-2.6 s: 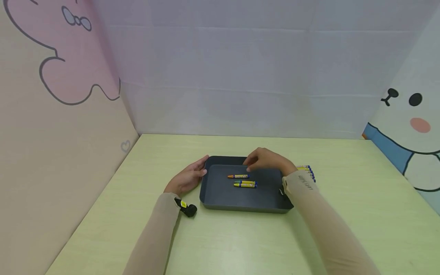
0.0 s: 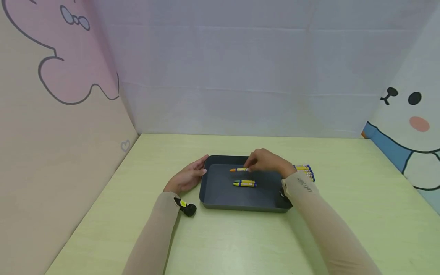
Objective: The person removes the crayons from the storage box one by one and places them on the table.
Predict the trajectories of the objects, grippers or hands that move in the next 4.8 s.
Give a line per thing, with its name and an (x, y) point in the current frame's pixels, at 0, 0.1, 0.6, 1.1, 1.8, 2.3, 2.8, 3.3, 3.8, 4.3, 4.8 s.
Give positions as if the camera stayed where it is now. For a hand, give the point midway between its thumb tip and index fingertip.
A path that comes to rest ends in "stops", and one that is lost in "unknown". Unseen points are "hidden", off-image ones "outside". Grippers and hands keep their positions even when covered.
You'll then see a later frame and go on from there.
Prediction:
orange crayon: (240, 170) (241, 169) (250, 167) (261, 165) (275, 165) (283, 165) (292, 167) (299, 174) (301, 178) (303, 182) (303, 181)
right hand: (245, 170) (246, 170) (255, 168) (266, 166) (280, 167) (289, 167) (299, 170) (305, 176) (308, 179) (309, 182) (309, 183)

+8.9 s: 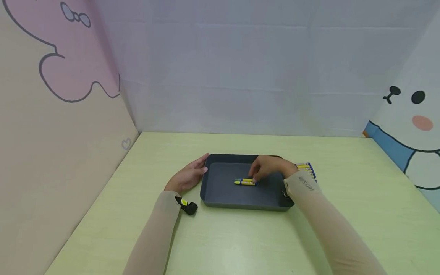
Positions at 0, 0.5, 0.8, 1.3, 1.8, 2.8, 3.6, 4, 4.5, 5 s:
teal crayon: (245, 180) (245, 180) (246, 180) (246, 180) (246, 178) (267, 169) (292, 171) (300, 176) (304, 181) (304, 183)
right hand: (250, 179) (251, 181) (251, 181) (251, 182) (252, 180) (273, 172) (297, 173) (305, 179) (310, 185) (310, 185)

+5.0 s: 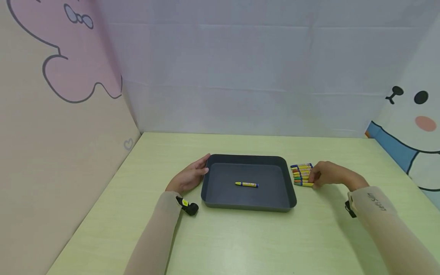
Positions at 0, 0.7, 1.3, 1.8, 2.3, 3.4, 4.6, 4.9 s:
yellow crayon: (247, 184) (247, 184) (247, 184) (247, 184) (247, 184) (247, 185) (255, 178) (266, 174)
right hand: (311, 186) (308, 181) (289, 168) (265, 169) (250, 179) (247, 187) (257, 180) (267, 176)

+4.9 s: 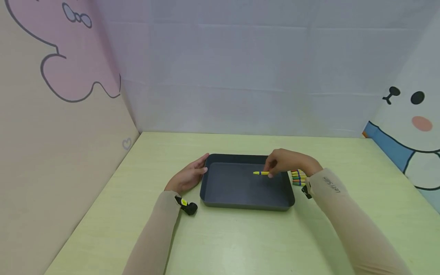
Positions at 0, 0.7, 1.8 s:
yellow crayon: (265, 173) (286, 172) (305, 187)
right hand: (266, 176) (288, 175) (307, 190)

